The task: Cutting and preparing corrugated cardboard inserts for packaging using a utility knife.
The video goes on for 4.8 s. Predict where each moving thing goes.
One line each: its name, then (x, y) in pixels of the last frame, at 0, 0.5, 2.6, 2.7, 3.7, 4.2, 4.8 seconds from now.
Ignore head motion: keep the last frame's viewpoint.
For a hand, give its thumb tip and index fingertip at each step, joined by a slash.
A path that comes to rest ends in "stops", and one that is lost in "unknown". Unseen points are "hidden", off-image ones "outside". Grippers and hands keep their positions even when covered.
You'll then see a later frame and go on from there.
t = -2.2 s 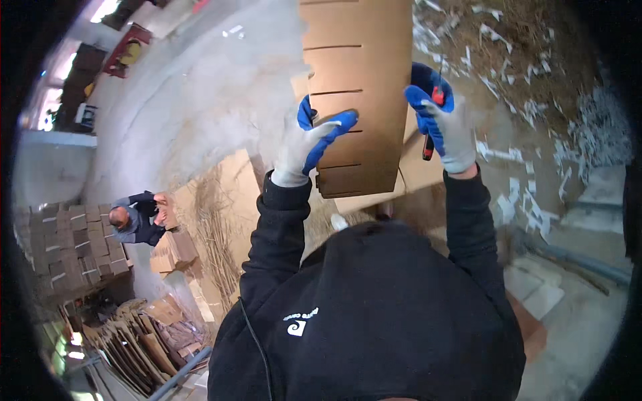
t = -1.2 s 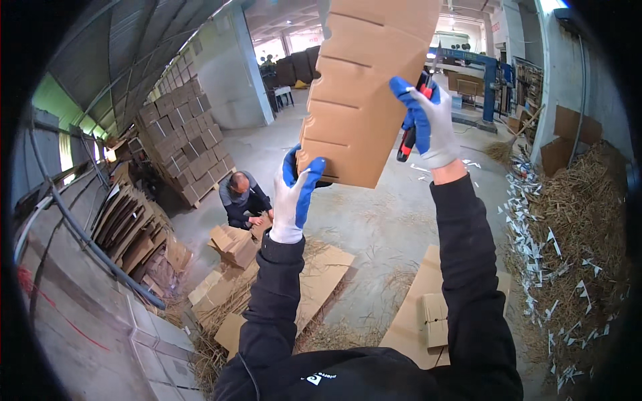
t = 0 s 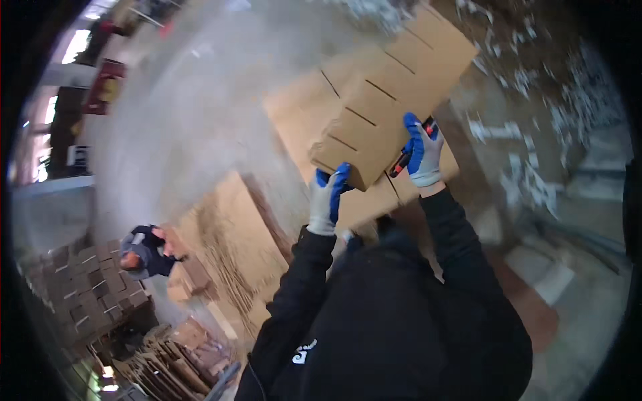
red and black utility knife: (416, 144) (412, 171) (393, 91) (423, 116) (447, 250) (420, 245) (330, 255)
stack of slotted cardboard inserts: (393, 98) (393, 138) (375, 141) (377, 140) (367, 129) stops
left hand: (344, 166)/(340, 159) (365, 189)/(362, 190) (364, 178)/(362, 192) (363, 178)/(362, 192) unknown
right hand: (411, 119)/(411, 119) (401, 155)/(404, 158) (382, 101)/(380, 93) (411, 116)/(405, 110) (435, 241)/(436, 241) (411, 253)/(418, 248) (319, 261)/(324, 258)

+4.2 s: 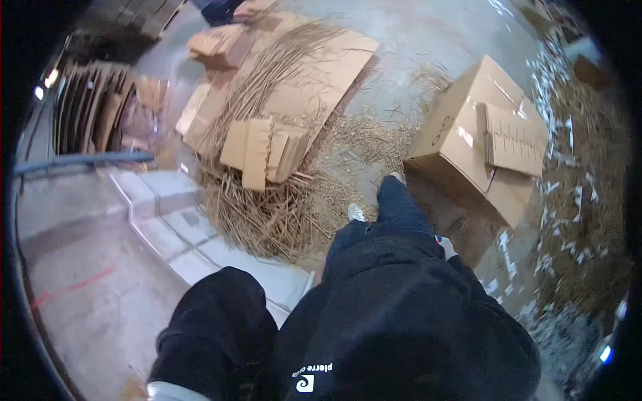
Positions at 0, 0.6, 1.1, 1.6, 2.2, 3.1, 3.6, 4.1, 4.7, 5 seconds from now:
red and black utility knife: (438, 241) (400, 164) (391, 144) (366, 175) (281, 159) (314, 121) (374, 117) (415, 139) (497, 89) outside
stack of slotted cardboard inserts: (259, 152) (259, 152) (259, 152) (259, 152) (268, 151) (293, 100) (347, 78) (404, 88) (424, 109) (404, 131)
right hand: (428, 238)/(432, 241) (383, 157)/(388, 160) (373, 136)/(376, 141) (354, 160)/(355, 164) (275, 155)/(279, 157) (305, 121)/(309, 114) (355, 113)/(361, 98) (403, 133)/(402, 114) (485, 110)/(476, 61) outside

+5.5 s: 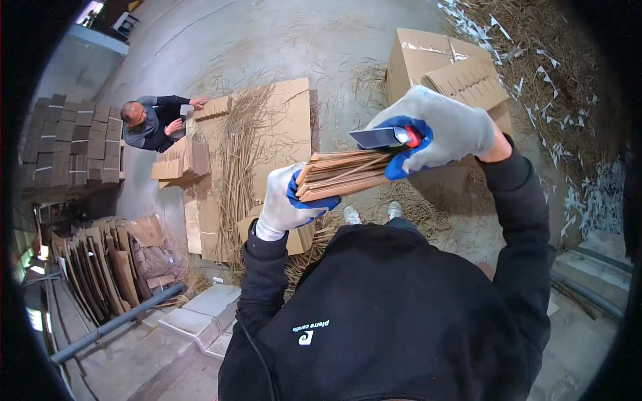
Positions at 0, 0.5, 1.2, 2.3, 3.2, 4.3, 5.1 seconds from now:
red and black utility knife: (399, 136) (366, 120) (457, 132) (462, 129) (483, 127) (506, 146) (472, 147)
stack of slotted cardboard inserts: (346, 174) (364, 200) (335, 133) (421, 122) (451, 115) (476, 143) (457, 119)
left hand: (335, 201)/(327, 168) (343, 217)/(341, 191) (332, 143)/(323, 122) (272, 91)/(302, 99) (365, 144)/(364, 143) (393, 148)/(395, 149) (381, 153)/(364, 128)
right hand: (407, 169)/(380, 133) (381, 107)/(354, 87) (437, 137)/(436, 85) (447, 131)/(443, 104) (480, 113)/(487, 92) (508, 130)/(508, 119) (490, 119)/(480, 110)

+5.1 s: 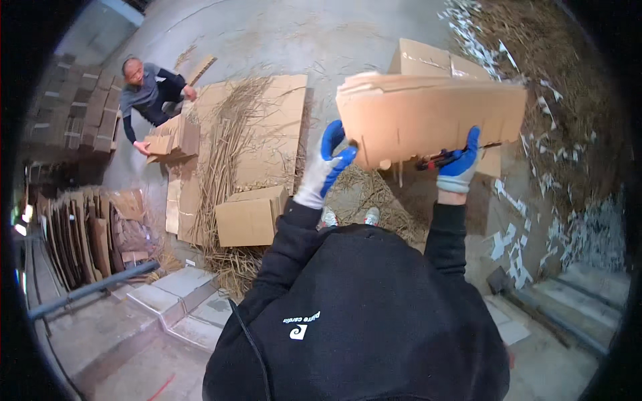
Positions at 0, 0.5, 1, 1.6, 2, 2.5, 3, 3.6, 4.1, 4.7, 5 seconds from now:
red and black utility knife: (451, 156) (443, 134) (447, 127) (450, 132) (444, 134) (447, 139) (358, 115) (356, 115) (355, 116) (383, 132) (405, 129)
stack of slotted cardboard inserts: (431, 118) (415, 100) (431, 92) (430, 93) (420, 99) (422, 106) (337, 79) (333, 82) (339, 78) (372, 99) (393, 101)
left hand: (354, 147)/(343, 122) (331, 153)/(333, 131) (354, 125)/(353, 112) (340, 132)/(348, 117) (364, 141)/(362, 127) (361, 142)/(357, 129) (282, 110)/(295, 110) (276, 115)/(288, 114) (288, 117)/(289, 112) (324, 154)/(310, 133) (348, 165)/(340, 138)
right hand: (474, 130)/(465, 121) (454, 109)/(460, 95) (466, 100)/(461, 88) (466, 106)/(466, 93) (459, 105)/(454, 98) (440, 124)/(455, 111) (351, 78)/(356, 80) (347, 82)/(352, 87) (353, 80)/(359, 89) (400, 100)/(386, 102) (421, 98)/(404, 89)

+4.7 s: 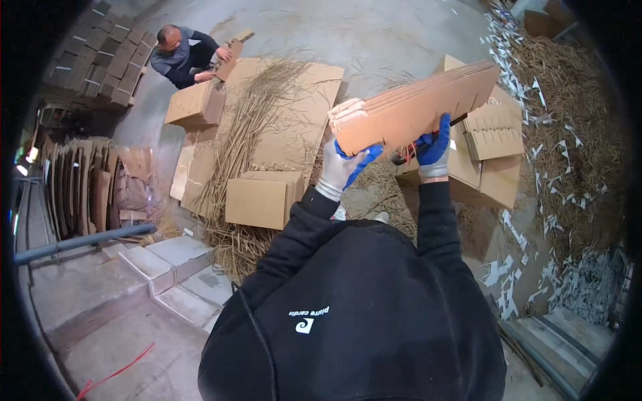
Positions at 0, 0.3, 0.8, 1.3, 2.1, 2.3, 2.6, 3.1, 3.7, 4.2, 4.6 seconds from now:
red and black utility knife: (423, 142) (444, 145) (459, 132) (452, 153) (443, 153) (440, 152) (452, 157) (456, 138) (489, 90) (424, 52) (397, 60)
stack of slotted cardboard inserts: (416, 108) (434, 115) (435, 122) (423, 118) (451, 173) (451, 173) (451, 173) (425, 134) (373, 94) (339, 119) (310, 137)
left hand: (367, 151)/(357, 128) (388, 167)/(384, 140) (400, 195)/(393, 169) (392, 176)/(396, 172) (325, 208)/(330, 209) (356, 201)/(359, 203) (368, 196)/(368, 199) (414, 131)/(401, 130) (363, 107)/(355, 102) (325, 140)/(314, 133) (299, 149)/(293, 145)
right hand: (446, 117)/(432, 115) (465, 119)/(450, 107) (462, 122)/(448, 110) (453, 132)/(451, 127) (443, 157)/(450, 156) (442, 156)/(448, 154) (449, 161)/(456, 159) (445, 147)/(451, 139) (470, 82)/(465, 56) (402, 41)/(398, 31) (370, 57)/(362, 33)

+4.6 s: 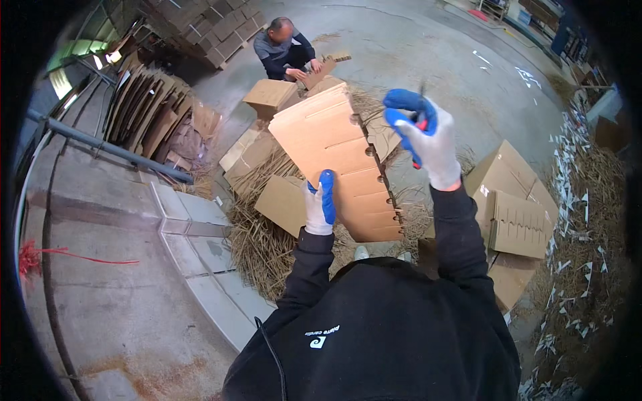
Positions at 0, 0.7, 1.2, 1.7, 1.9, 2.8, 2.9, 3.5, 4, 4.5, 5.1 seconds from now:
red and black utility knife: (420, 125) (427, 135) (411, 137) (458, 125) (434, 137) (421, 199) (415, 201) (444, 188) (413, 191) (445, 194) (407, 198)
stack of slotted cardboard inserts: (338, 165) (354, 162) (353, 166) (336, 162) (336, 158) (327, 166) (329, 166) (335, 168) (339, 170) (327, 170) (330, 165)
left hand: (327, 171)/(326, 167) (338, 168)/(339, 160) (336, 170)/(339, 155) (308, 164)/(320, 150) (308, 159)/(322, 142) (282, 157)/(300, 137) (285, 157)/(301, 136) (284, 160)/(301, 141) (289, 160)/(305, 141) (278, 164)/(295, 146) (282, 160)/(295, 141)
right hand: (398, 117)/(400, 95) (402, 135)/(404, 102) (384, 132)/(385, 114) (436, 113)/(439, 101) (410, 140)/(410, 117) (399, 215)/(399, 173) (393, 216)/(396, 174) (432, 174)/(430, 168) (400, 199)/(395, 179) (428, 185)/(425, 168) (395, 203)/(394, 184)

